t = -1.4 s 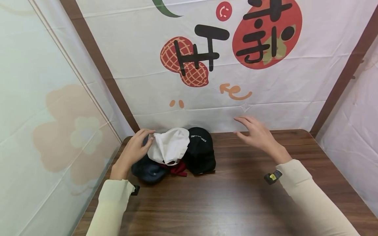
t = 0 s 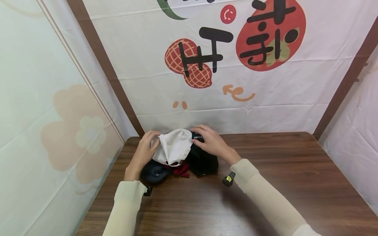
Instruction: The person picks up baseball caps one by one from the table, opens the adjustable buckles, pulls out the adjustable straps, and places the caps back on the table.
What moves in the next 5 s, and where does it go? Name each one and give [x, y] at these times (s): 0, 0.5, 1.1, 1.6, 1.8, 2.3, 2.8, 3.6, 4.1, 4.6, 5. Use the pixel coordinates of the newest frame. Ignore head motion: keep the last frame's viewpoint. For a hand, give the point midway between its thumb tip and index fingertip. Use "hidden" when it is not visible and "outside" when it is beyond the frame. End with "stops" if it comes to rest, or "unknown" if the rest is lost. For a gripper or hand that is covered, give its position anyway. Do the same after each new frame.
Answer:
white baseball cap: [173, 146] [173, 145] [174, 146] [177, 146] [179, 145] [182, 143] [192, 141] [208, 140] [218, 143] [226, 147] [229, 148]
left hand: [153, 137] [154, 135] [156, 133] [159, 131] [159, 130] [163, 128] [171, 125] [188, 124] [198, 127] [207, 130] [209, 131]
right hand: [183, 136] [179, 135] [175, 133] [177, 131] [178, 130] [182, 128] [191, 124] [209, 123] [220, 125] [229, 130] [233, 133]

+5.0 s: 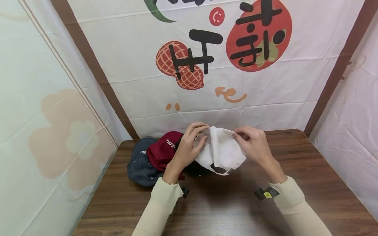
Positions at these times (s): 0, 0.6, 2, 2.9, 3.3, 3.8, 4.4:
white baseball cap: [221, 149] [227, 144] [232, 147] [229, 150] [231, 167] stops
left hand: [201, 133] [203, 151] [206, 143] [203, 140] [204, 141] [204, 143] [205, 144]
right hand: [226, 134] [235, 132] [238, 135] [235, 140] [238, 140] [237, 142] [236, 140]

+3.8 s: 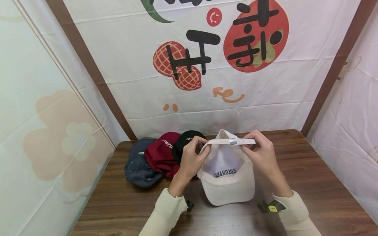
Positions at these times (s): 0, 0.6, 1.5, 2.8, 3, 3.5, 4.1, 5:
white baseball cap: [227, 168] [227, 169] [229, 171] [229, 179] [228, 181] [227, 183] stops
left hand: [201, 144] [203, 145] [206, 146] [221, 140] [222, 141] [219, 140] stops
right hand: [235, 143] [233, 140] [233, 137] [226, 141] [224, 143] [221, 146] [225, 147] [224, 149]

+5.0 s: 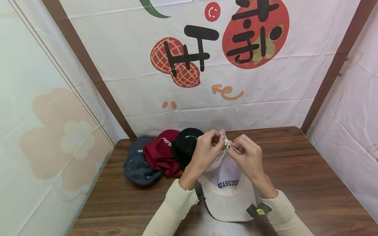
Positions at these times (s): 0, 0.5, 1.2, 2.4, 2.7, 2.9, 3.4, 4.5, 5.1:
white baseball cap: [227, 182] [227, 182] [226, 184] [225, 188] stops

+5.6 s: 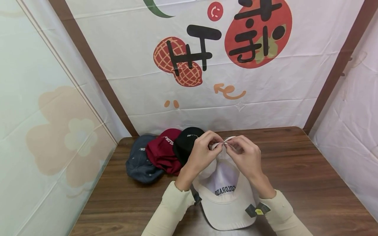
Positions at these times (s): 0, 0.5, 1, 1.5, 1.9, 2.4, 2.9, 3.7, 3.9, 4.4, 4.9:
left hand: [213, 143] [211, 143] [210, 143] [208, 143] [206, 142] [204, 141] [209, 145] [211, 152] [212, 151] [212, 145] [214, 148]

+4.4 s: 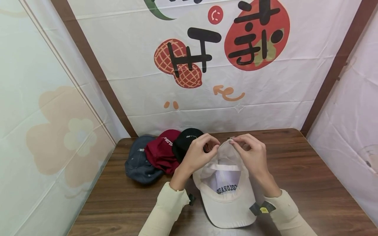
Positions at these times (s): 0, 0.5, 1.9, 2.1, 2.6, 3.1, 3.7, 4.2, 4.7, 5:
white baseball cap: [225, 185] [225, 185] [218, 179] [216, 178] [213, 173] [214, 172] [224, 170] [232, 166] [239, 158] [242, 154]
left hand: [211, 146] [213, 148] [200, 138] [198, 137] [194, 134] [195, 134] [201, 134] [207, 135] [212, 133] [216, 133]
right hand: [223, 141] [223, 142] [225, 149] [226, 150] [225, 158] [226, 163] [235, 159] [244, 155] [251, 149] [254, 146]

